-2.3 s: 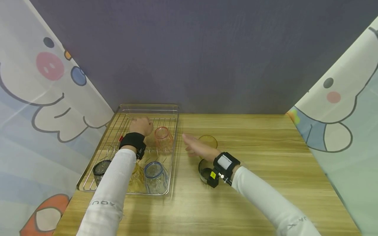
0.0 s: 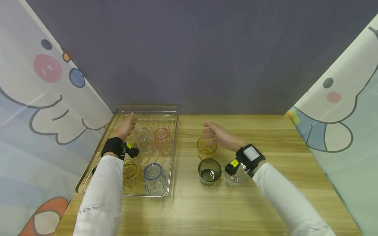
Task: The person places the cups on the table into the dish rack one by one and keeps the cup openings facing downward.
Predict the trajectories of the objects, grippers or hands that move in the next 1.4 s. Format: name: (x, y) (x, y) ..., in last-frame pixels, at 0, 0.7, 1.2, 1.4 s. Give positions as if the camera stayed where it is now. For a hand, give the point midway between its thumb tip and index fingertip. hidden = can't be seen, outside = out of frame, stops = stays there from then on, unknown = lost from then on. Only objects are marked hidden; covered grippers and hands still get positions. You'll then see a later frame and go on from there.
left hand: (131, 115) (123, 104) (132, 94) (139, 91)
right hand: (205, 123) (225, 114) (226, 125) (224, 139)

